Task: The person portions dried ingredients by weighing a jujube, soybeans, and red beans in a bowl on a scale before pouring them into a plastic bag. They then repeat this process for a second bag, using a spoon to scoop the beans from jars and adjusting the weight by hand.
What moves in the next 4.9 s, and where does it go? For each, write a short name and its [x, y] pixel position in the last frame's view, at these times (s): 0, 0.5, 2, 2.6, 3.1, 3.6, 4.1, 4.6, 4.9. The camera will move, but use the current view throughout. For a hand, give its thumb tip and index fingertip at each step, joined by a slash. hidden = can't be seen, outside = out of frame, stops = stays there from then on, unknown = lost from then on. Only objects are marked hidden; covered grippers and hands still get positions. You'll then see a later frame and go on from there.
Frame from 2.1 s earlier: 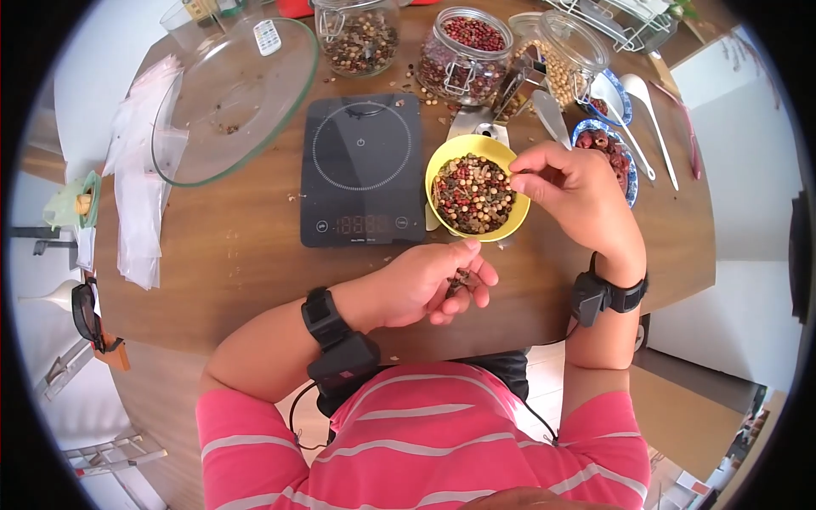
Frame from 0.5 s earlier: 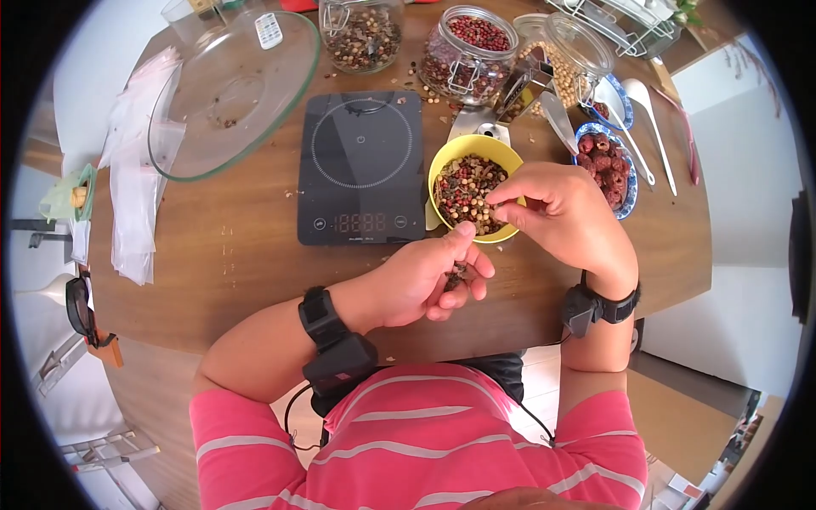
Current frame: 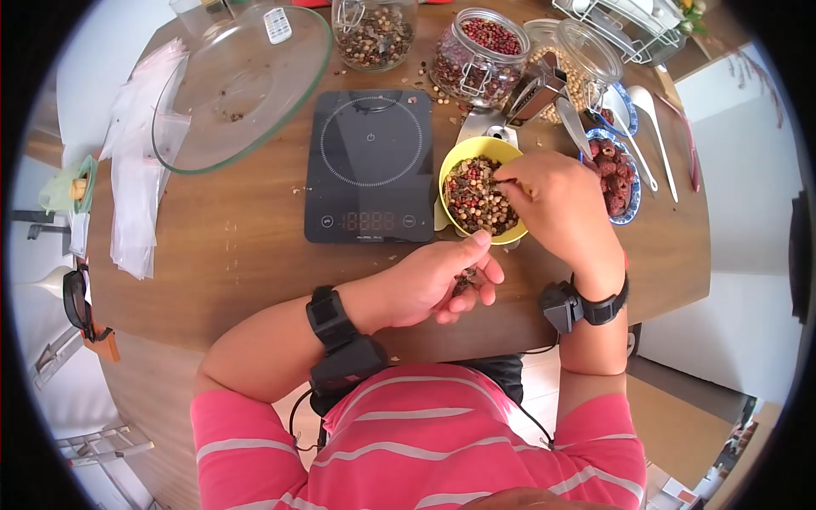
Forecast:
left hand: [479, 226]/[495, 282] [480, 226]/[496, 281] [485, 239]/[494, 287] [473, 217]/[493, 281] [469, 212]/[493, 277] [480, 227]/[495, 284] [480, 227]/[493, 283] stops
right hand: [511, 184]/[508, 177] [504, 189]/[499, 185] [468, 191]/[463, 175] [511, 188]/[507, 173] [496, 216]/[491, 192] [461, 205]/[452, 185] [499, 181]/[488, 167] [493, 184]/[490, 173] [508, 178]/[505, 170]

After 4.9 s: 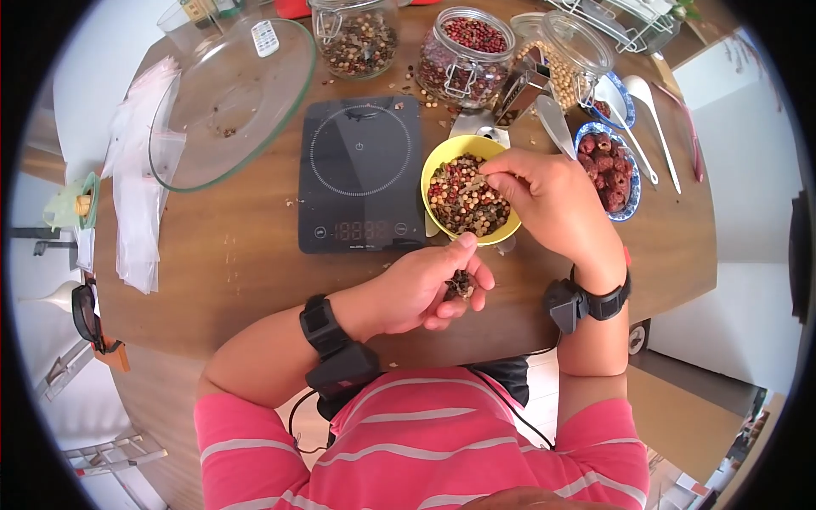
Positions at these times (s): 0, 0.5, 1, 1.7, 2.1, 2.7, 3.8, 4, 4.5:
left hand: [466, 227]/[486, 286] [465, 226]/[484, 280] [467, 228]/[487, 282] [456, 214]/[483, 280] [474, 241]/[485, 287] [475, 247]/[484, 290] [462, 224]/[486, 284] [452, 210]/[482, 272] [469, 235]/[485, 288]
right hand: [497, 181]/[494, 173] [503, 208]/[496, 195] [499, 208]/[494, 196] [499, 211]/[490, 190] [487, 183]/[480, 167] [473, 174]/[464, 161] [503, 188]/[498, 175] [479, 266]/[469, 268] [496, 175]/[488, 168]

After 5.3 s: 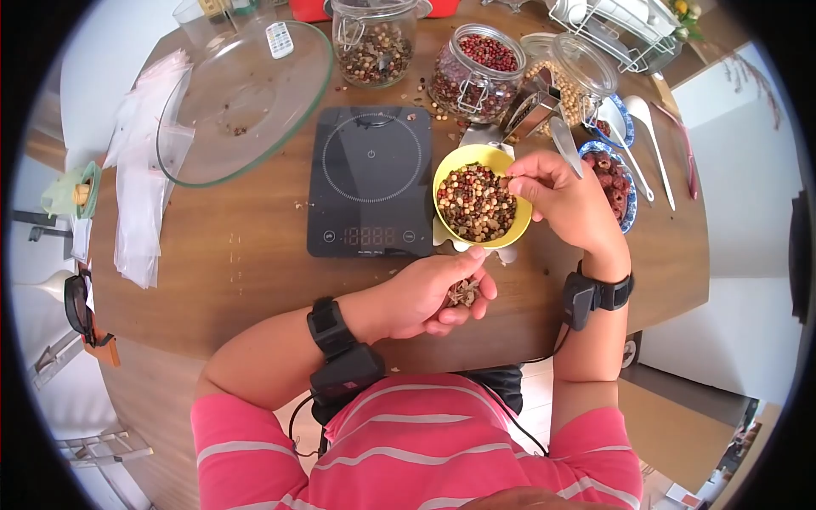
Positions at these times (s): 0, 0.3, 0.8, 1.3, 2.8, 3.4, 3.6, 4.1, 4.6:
left hand: [475, 245]/[488, 296] [469, 237]/[488, 293] [483, 267]/[489, 297] [486, 281]/[490, 304] [480, 278]/[491, 297] [474, 251]/[489, 288] [478, 261]/[489, 293] [478, 260]/[488, 292] [474, 255]/[483, 284]
right hand: [514, 184]/[509, 175] [517, 185]/[510, 180] [506, 221]/[499, 209] [493, 210]/[489, 203] [503, 213]/[496, 199] [487, 256]/[473, 241] [465, 220]/[452, 201] [460, 218]/[450, 207] [468, 236]/[455, 222]

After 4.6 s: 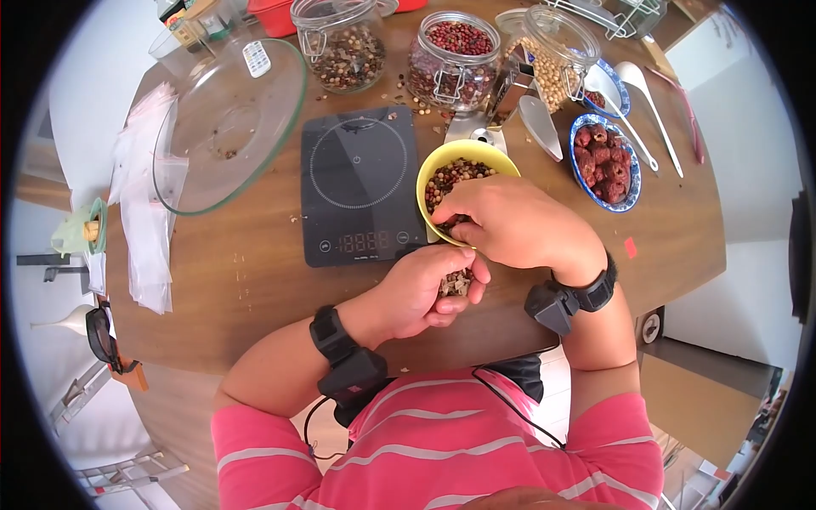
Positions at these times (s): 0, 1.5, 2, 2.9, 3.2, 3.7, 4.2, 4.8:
handful of dried husks and bits: [455, 283] [456, 288] [456, 283] [461, 302] [461, 300] [454, 287] [457, 295] [315, 73]
left hand: [468, 250]/[482, 278] [473, 257]/[486, 284] [462, 235]/[484, 282] [484, 276]/[487, 299] [484, 272]/[487, 298] [451, 220]/[483, 279] [479, 262]/[486, 292] [327, 23]/[352, 51]
right hand: [461, 230]/[446, 218] [454, 239]/[450, 232] [476, 245]/[465, 231] [474, 205]/[473, 190] [479, 204]/[472, 190] [475, 283]/[461, 267] [507, 162]/[503, 157] [528, 118]/[527, 115]

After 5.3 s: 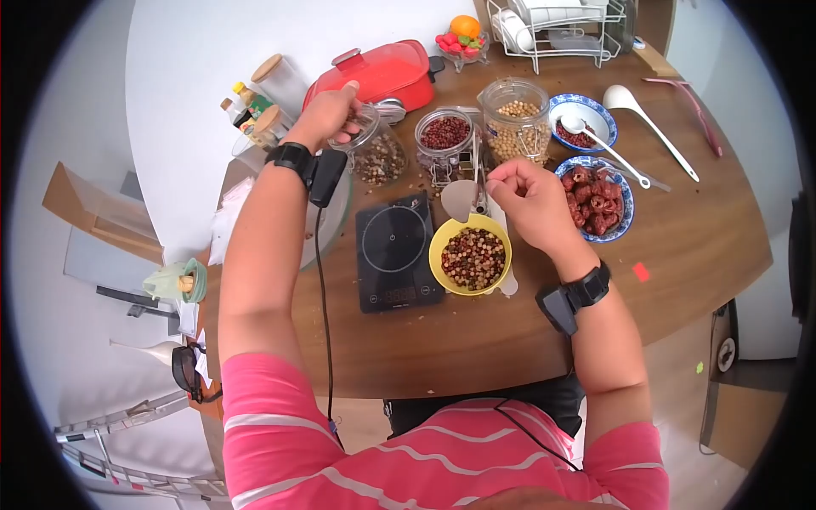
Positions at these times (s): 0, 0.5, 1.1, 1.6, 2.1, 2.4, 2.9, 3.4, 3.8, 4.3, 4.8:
yellow bowl of mixed beans: [469, 254] [469, 254] [469, 254] [469, 254] [469, 254] [472, 254] [473, 270] [473, 255] stops
left hand: [353, 83]/[358, 110] [353, 110]/[365, 108] [338, 253]/[344, 244] [359, 269]/[367, 262] [412, 289]/[409, 267] [460, 301]/[447, 275] [452, 318]/[436, 303] [451, 300]/[439, 285] [450, 298]/[437, 282] [450, 297]/[438, 275] [403, 255]/[423, 246]
right hand: [490, 186]/[492, 183] [489, 187]/[491, 184] [536, 231]/[541, 224] [548, 299]/[549, 293] [509, 256]/[508, 246] [498, 229]/[499, 221] [521, 196]/[528, 204] [530, 192]/[532, 189] [496, 251]/[483, 240] [497, 254]/[489, 246] [471, 239]/[465, 233]

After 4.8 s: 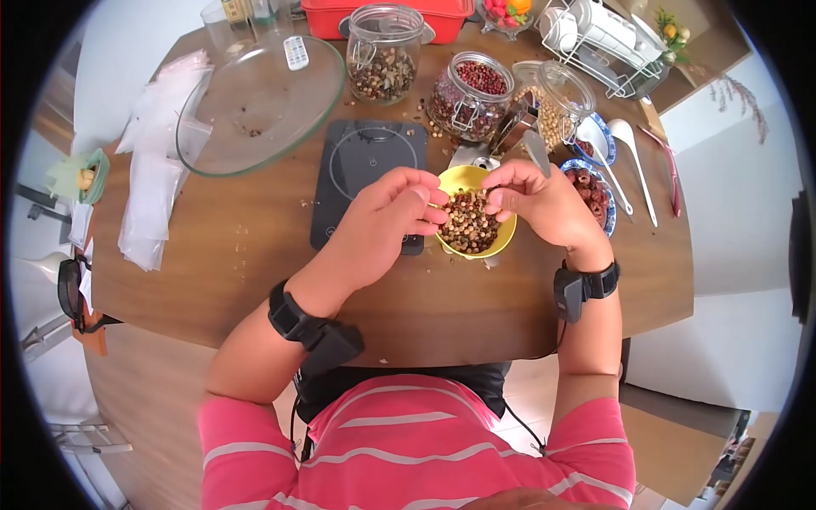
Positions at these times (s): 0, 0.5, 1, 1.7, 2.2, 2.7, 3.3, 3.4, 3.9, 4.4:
small pinch of dried husks: [491, 203] [452, 226] [437, 292] [453, 310] [453, 305] [458, 292] [456, 301] [457, 301] [457, 293] [460, 291]
left hand: [422, 188]/[439, 185] [433, 170]/[475, 191] [450, 264]/[471, 273] [487, 266]/[484, 315] [482, 280]/[487, 307] [466, 232]/[483, 293] [475, 245]/[484, 305] [475, 245]/[484, 305] [464, 232]/[483, 292] [472, 241]/[484, 298]
right hand: [491, 196]/[483, 188] [484, 210]/[467, 194] [505, 194]/[500, 185] [507, 208]/[501, 199] [499, 211]/[495, 202] [498, 240]/[489, 223] [487, 217]/[481, 208] [491, 212]/[486, 203] [490, 264]/[476, 243] [473, 206]/[464, 198]

